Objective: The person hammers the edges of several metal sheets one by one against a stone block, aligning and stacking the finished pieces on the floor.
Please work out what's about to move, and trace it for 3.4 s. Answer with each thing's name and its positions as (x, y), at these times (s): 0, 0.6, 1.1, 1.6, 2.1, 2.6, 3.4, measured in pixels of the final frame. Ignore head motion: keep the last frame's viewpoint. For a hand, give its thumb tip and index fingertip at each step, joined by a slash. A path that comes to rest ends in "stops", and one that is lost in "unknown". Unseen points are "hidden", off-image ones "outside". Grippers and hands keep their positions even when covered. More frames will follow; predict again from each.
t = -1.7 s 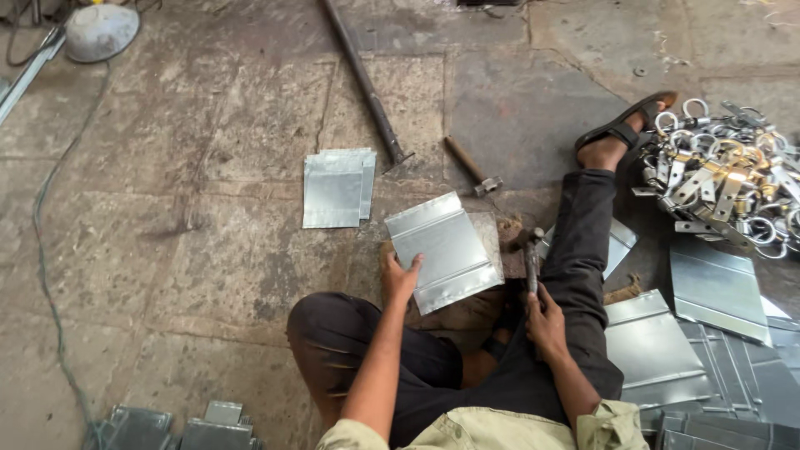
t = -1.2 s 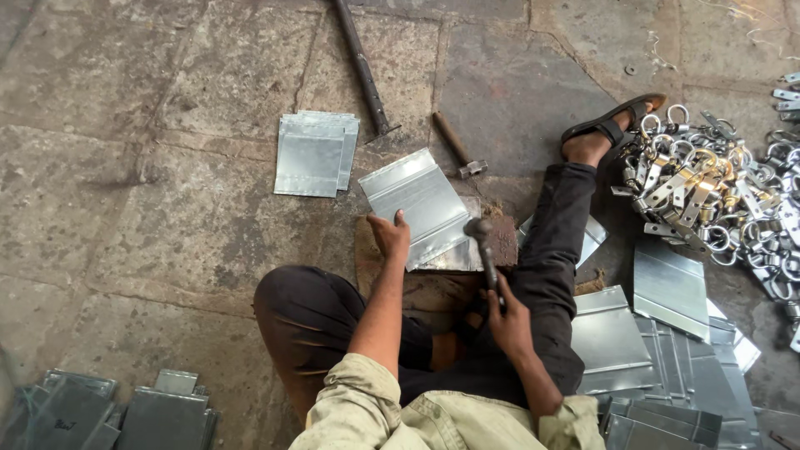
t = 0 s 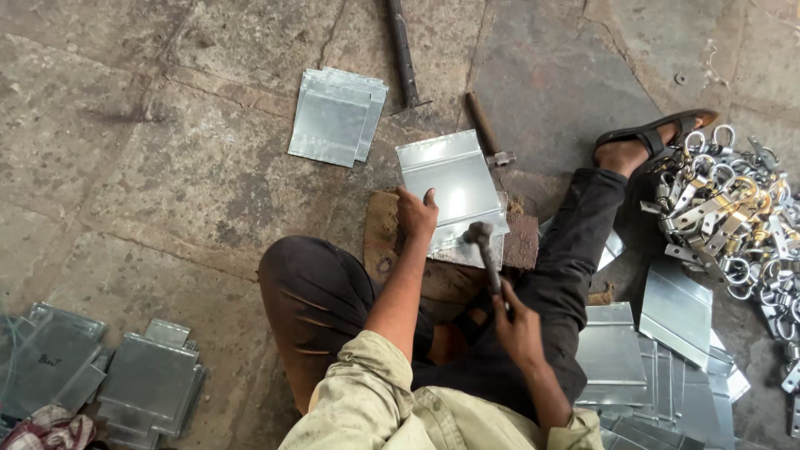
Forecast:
ridged galvanized metal sheet: (450, 189) (455, 187) (454, 185) (452, 186) (446, 181) (435, 206) (450, 224)
ball-peen hammer with grey handle: (491, 271) (491, 273) (491, 263) (480, 276) (500, 264) (541, 280) (533, 282)
left hand: (433, 188)/(405, 187) (435, 184)/(406, 181) (434, 184)/(408, 182) (433, 185)/(407, 183) (426, 192)/(396, 187) (424, 233)/(398, 231) (425, 224)/(387, 208)
right hand: (501, 299)/(509, 276) (492, 301)/(500, 277) (490, 297)/(498, 274) (489, 298)/(495, 275) (497, 299)/(506, 282) (534, 297)/(536, 286) (521, 306)/(537, 288)

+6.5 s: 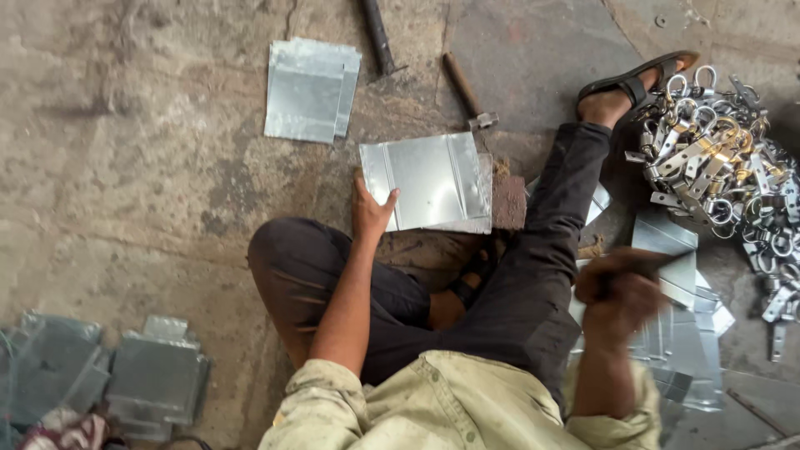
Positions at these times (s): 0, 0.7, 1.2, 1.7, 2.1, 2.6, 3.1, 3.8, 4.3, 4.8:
ball-peen hammer with grey handle: (638, 264) (707, 273) (577, 203) (500, 232) (704, 274) (676, 203) (502, 197) (566, 169) (493, 208) (536, 207)
left hand: (396, 191)/(358, 169) (397, 192)/(365, 183) (400, 192)/(362, 174) (399, 192)/(359, 175) (399, 194)/(365, 184) stops
right hand: (619, 279)/(607, 264) (624, 289)/(610, 267) (564, 249)/(552, 260) (508, 262)/(505, 271) (587, 270)/(574, 253) (629, 256)/(599, 245) (517, 242)/(511, 255) (564, 227)/(550, 240) (506, 240)/(500, 252) (542, 241)/(533, 232)

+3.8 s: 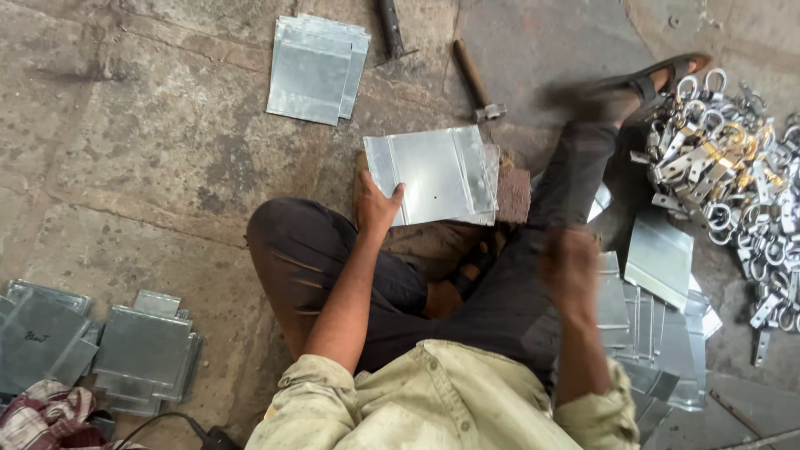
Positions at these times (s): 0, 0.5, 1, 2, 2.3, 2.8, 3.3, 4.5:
ridged galvanized metal sheet: (429, 175) (427, 176) (434, 176) (435, 177) (435, 183) (438, 187) stops
ball-peen hammer with grey handle: (582, 175) (500, 206) (543, 209) (659, 160) (522, 211) (734, 257) (673, 152) (547, 153)
right hand: (574, 233)/(557, 244) (510, 239)/(502, 250) (547, 244)/(537, 234) (632, 227)/(604, 230) (520, 229)/(515, 235) (691, 262)/(656, 230) (642, 214)/(614, 206) (548, 210)/(538, 221)

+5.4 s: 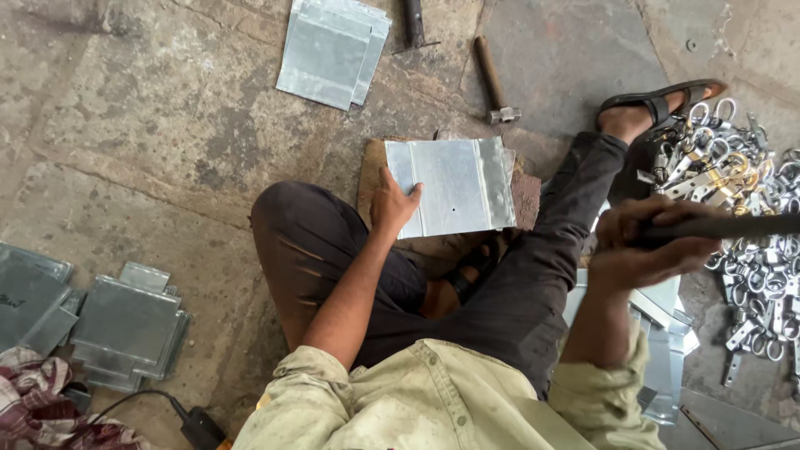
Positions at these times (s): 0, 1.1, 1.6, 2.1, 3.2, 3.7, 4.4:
ridged galvanized metal sheet: (450, 186) (441, 198) (448, 192) (446, 185) (439, 170) (437, 161) (437, 159)
ball-peen hammer with grey handle: (738, 226) (521, 175) (509, 196) (536, 208) (585, 211) (588, 206) (534, 244)
left hand: (421, 183)/(384, 166) (415, 195)/(383, 179) (417, 186)/(379, 164) (416, 186)/(377, 167) (409, 172)/(379, 163) (408, 167)/(375, 156) (425, 222)/(407, 208)
right hand: (666, 228)/(626, 218) (530, 214)/(517, 230) (514, 225)/(502, 238) (514, 234)/(508, 235) (542, 242)/(528, 241) (558, 244)/(539, 254) (527, 266)/(516, 278)

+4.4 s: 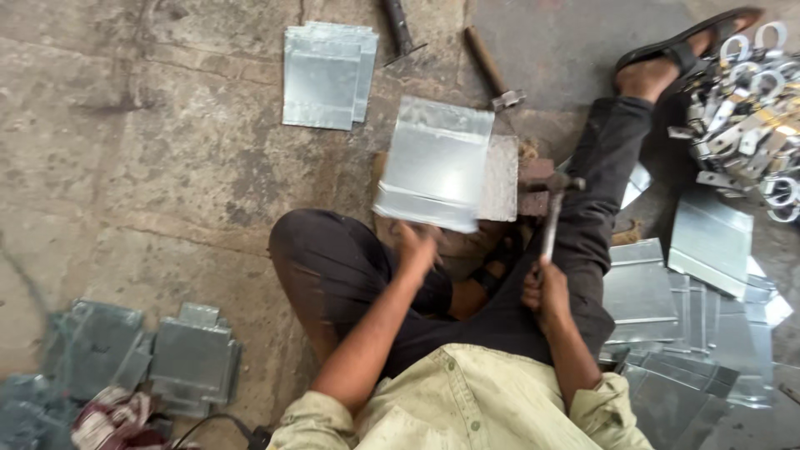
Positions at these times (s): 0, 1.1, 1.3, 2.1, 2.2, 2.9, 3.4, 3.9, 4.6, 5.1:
ball-peen hammer with grey handle: (550, 231) (538, 227) (540, 231) (499, 231) (521, 228) (532, 219) (506, 230) (503, 221) (559, 246) (742, 341)
left hand: (433, 226)/(416, 216) (392, 213)/(379, 206) (388, 189)/(381, 191) (393, 181)/(368, 161) (392, 179)/(365, 158) (391, 181)/(366, 161) (399, 185)/(388, 169) (393, 181)/(377, 168) (394, 174)/(370, 155) (397, 175)/(375, 156)
right hand: (546, 255)/(537, 269) (530, 256)/(523, 270) (531, 271)/(526, 279) (501, 261)/(496, 276) (520, 261)/(512, 272) (529, 248)/(528, 261) (509, 255)/(502, 261) (507, 247)/(502, 264) (546, 265)/(534, 259) (705, 348)/(659, 296)

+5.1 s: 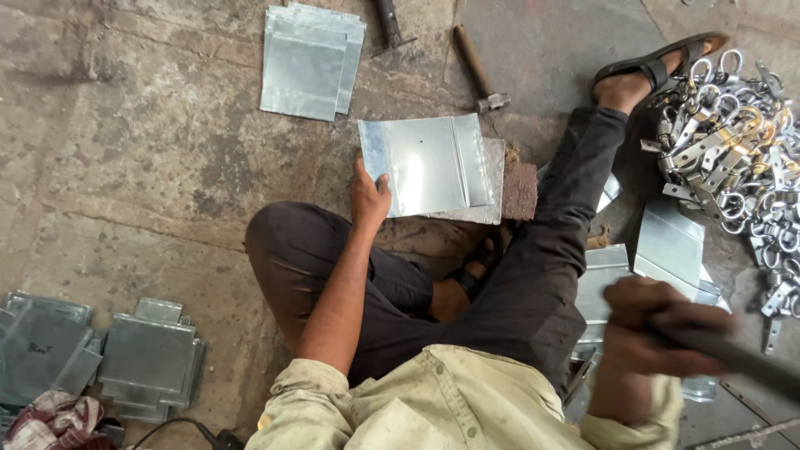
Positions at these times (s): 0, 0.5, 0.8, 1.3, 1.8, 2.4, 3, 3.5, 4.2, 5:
ball-peen hammer with grey handle: (731, 351) (646, 278) (548, 246) (741, 337) (689, 199) (622, 201) (560, 185) (494, 209) (532, 191) (673, 151)
right hand: (698, 358)/(653, 307) (670, 290)/(615, 283) (531, 264)/(525, 262) (689, 339)/(645, 289) (651, 264)/(621, 254) (609, 254)/(581, 256) (560, 241)/(553, 251) (504, 237)/(500, 245) (538, 235)/(524, 249) (632, 232)/(606, 231)

